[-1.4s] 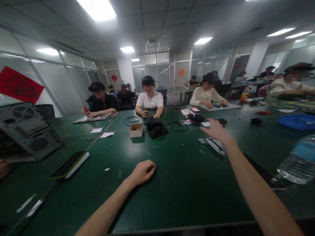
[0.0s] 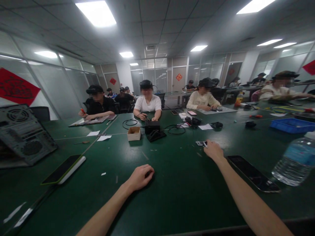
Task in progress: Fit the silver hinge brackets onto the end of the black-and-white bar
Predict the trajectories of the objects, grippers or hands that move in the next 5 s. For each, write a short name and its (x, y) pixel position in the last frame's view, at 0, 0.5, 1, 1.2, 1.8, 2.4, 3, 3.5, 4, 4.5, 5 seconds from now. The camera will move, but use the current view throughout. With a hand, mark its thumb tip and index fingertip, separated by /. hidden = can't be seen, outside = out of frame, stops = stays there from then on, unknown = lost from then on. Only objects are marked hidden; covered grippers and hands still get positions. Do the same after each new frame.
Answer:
black-and-white bar: (206, 144) (206, 144) (207, 142) (206, 142) (207, 141) (206, 141) (203, 142) (203, 142) (202, 143) (199, 141) (180, 153)
right hand: (207, 147)/(207, 144) (206, 147)/(209, 144) (207, 144)/(208, 139) (207, 144)/(207, 139) (207, 144)/(207, 139) (206, 143)/(206, 138) (203, 142)/(203, 140) (206, 143)/(206, 140) (205, 142)/(205, 144) (199, 142)/(198, 139) (180, 151)/(180, 150)

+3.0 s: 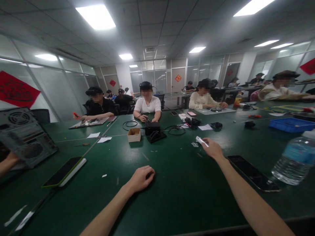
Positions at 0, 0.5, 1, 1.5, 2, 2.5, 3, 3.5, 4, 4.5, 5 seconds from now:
black-and-white bar: (203, 142) (203, 142) (202, 143) (199, 141) (180, 154) (168, 177) (163, 184) stops
right hand: (203, 143)/(203, 140) (206, 143)/(206, 141) (205, 143)/(205, 144) (199, 142)/(198, 139) (180, 152)/(180, 150) (164, 170)/(167, 173) (166, 168)/(166, 169) (167, 171)/(167, 172) (168, 170)/(167, 172) (167, 169)/(167, 173) (170, 160)/(170, 160)

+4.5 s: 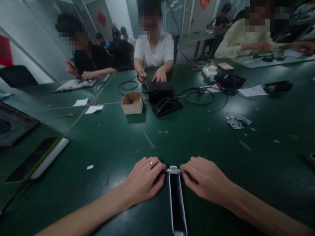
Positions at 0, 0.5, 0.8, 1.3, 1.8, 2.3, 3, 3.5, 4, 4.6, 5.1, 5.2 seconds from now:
bunch of silver hinge brackets and washers: (238, 122) (238, 122) (238, 122) (230, 118) hidden hidden (223, 207) (230, 225) outside outside stops
left hand: (162, 174)/(165, 172) (163, 172)/(165, 171) (162, 173)/(163, 171) (161, 174)/(163, 171) (163, 174)/(164, 172) (162, 176)/(163, 173) (161, 175)/(163, 172) (161, 175)/(161, 173) stops
right hand: (184, 172)/(181, 174) (189, 156)/(188, 152) (232, 129)/(254, 122) (231, 107)/(248, 105) (208, 116)/(210, 108) (193, 160)/(188, 142) (198, 161)/(191, 156) (197, 164)/(190, 162) (207, 158)/(198, 155) (208, 158)/(202, 154) (211, 155)/(204, 152) (211, 154)/(206, 152)

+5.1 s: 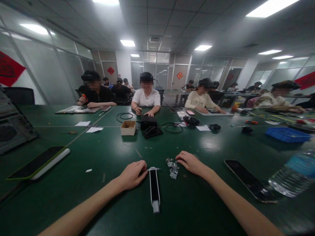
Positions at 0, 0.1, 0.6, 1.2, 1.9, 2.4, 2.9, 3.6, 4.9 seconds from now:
right hand: (178, 161)/(176, 160) (178, 161)/(176, 161) (182, 163)/(182, 165) (164, 165)/(161, 166) (161, 171)/(158, 170) (160, 171)/(156, 169) (158, 171)/(155, 170) (158, 172)/(153, 170) (158, 171)/(155, 166)

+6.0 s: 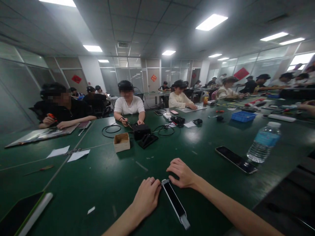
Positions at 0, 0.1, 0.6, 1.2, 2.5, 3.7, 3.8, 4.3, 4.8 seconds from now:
black-and-white bar: (175, 202) (174, 203) (172, 200) (173, 202) (173, 202) (170, 198) stops
right hand: (171, 177)/(168, 174) (171, 177)/(168, 174) (172, 176)/(168, 175) (178, 148)/(177, 149) (178, 165)/(178, 165) (171, 179)/(171, 179) (170, 180)/(171, 179) (170, 176)/(169, 172) (179, 162)/(177, 162)

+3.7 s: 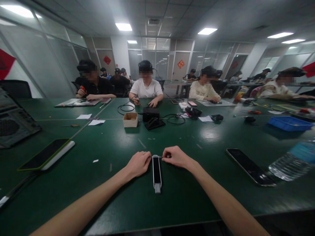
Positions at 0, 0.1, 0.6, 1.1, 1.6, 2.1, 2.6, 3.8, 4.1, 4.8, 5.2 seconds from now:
right hand: (163, 160)/(164, 159) (163, 160)/(164, 159) (164, 156)/(164, 153) (178, 148)/(175, 148) (174, 149)/(172, 150) (172, 148)/(172, 149) (165, 158)/(163, 158) (178, 149)/(175, 151) (176, 150)/(173, 152) (176, 150)/(176, 154) (177, 153)/(177, 155)

